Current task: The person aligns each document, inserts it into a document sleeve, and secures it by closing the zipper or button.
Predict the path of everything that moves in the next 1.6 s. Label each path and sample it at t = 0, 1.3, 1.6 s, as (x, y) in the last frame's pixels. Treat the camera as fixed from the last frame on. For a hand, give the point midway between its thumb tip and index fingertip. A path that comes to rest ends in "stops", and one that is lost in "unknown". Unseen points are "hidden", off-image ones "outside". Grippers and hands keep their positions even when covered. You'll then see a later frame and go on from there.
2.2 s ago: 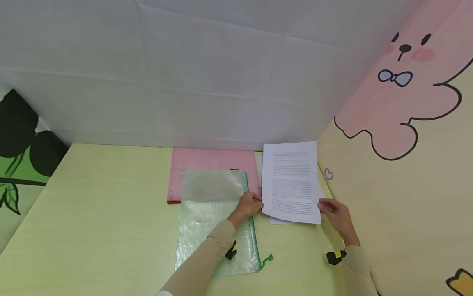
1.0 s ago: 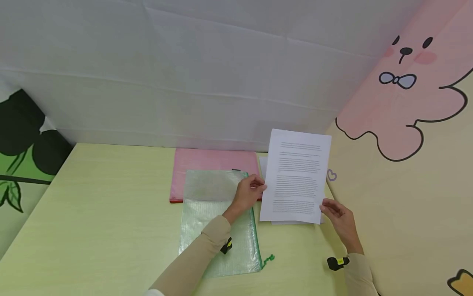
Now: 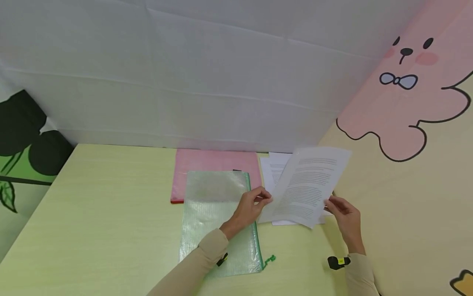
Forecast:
printed paper sheet: (305, 185) (304, 194) (294, 191)
left hand: (264, 199) (260, 199) (251, 190)

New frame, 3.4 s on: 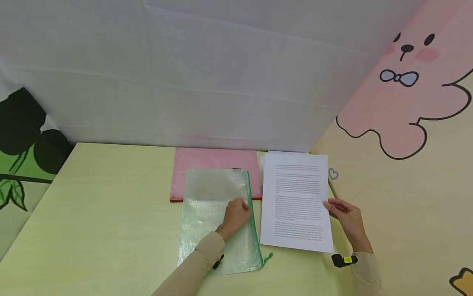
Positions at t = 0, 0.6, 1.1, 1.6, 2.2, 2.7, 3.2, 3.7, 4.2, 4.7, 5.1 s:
printed paper sheet: (296, 201) (293, 204) (292, 214) (290, 218) (276, 216) (267, 216) (261, 218) (252, 218) (243, 219) (236, 220) (233, 221)
translucent green zipper sleeve: (220, 220) (222, 223) (225, 227) (230, 230) (228, 226) (228, 225) (229, 225) (230, 225) stops
left hand: (241, 210) (242, 212) (246, 215) (250, 218) (247, 213) (248, 211) (249, 211) (251, 211) stops
right hand: (317, 203) (314, 204) (312, 210) (308, 212) (296, 211) (289, 212) (281, 212) (274, 212) (264, 212) (258, 214) (256, 214)

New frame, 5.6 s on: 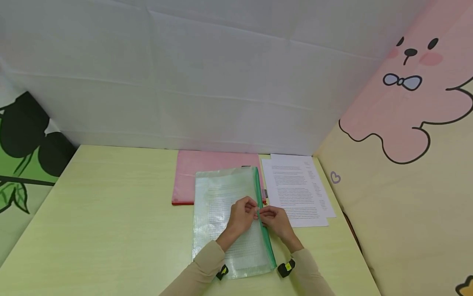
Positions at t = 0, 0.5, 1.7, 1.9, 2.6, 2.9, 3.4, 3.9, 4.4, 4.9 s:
left hand: (251, 207) (251, 207) (250, 212) (250, 209) (263, 202) (266, 199) (265, 196) (270, 199) stops
right hand: (252, 214) (252, 215) (261, 214) (265, 212) (284, 202) (291, 200) (300, 196) (305, 197) (307, 197) (310, 196)

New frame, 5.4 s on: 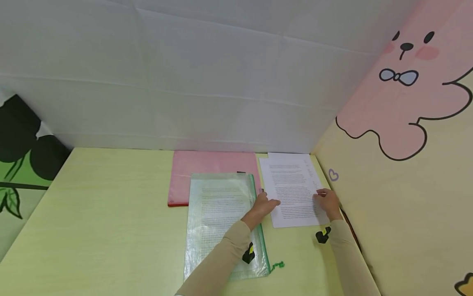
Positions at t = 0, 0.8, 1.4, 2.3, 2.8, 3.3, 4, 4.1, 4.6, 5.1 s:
printed paper sheet: (293, 191) (294, 191) (295, 191) (296, 191) (296, 190) (298, 188) (301, 182) (303, 182) (308, 187) (311, 190)
left hand: (267, 197) (269, 196) (266, 196) (263, 196) (260, 194) (262, 192) (263, 186) (264, 187) (266, 194) (269, 197)
right hand: (309, 194) (309, 194) (312, 194) (314, 195) (317, 195) (319, 195) (320, 197) (321, 198) (325, 203) (326, 205)

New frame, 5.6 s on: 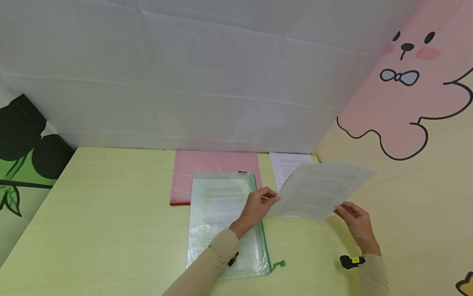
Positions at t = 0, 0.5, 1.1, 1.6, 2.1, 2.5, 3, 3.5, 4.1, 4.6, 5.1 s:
printed paper sheet: (316, 190) (315, 188) (311, 192) (308, 195) (305, 199) (305, 200) (304, 202) (305, 204) (303, 208) (297, 213) (290, 213)
left hand: (273, 197) (272, 196) (271, 193) (266, 195) (259, 203) (252, 214) (251, 221) (250, 220) (248, 219) (245, 218) (244, 216)
right hand: (330, 207) (330, 206) (330, 203) (325, 203) (323, 206) (324, 208) (324, 209) (325, 210) (325, 212) (319, 215) (312, 213)

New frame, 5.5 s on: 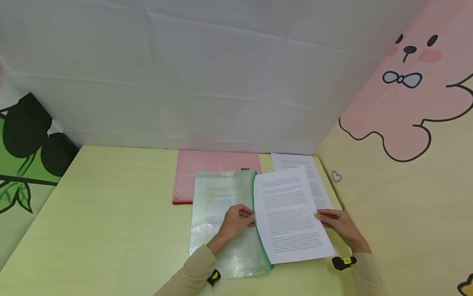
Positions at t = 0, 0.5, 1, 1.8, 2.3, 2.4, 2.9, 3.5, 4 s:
printed paper sheet: (287, 214) (281, 214) (273, 215) (257, 216) (249, 217) (247, 217) (239, 217) (232, 217) (228, 217)
right hand: (309, 214) (303, 214) (295, 215) (280, 217) (272, 217) (270, 217) (263, 217) (255, 215) (251, 216)

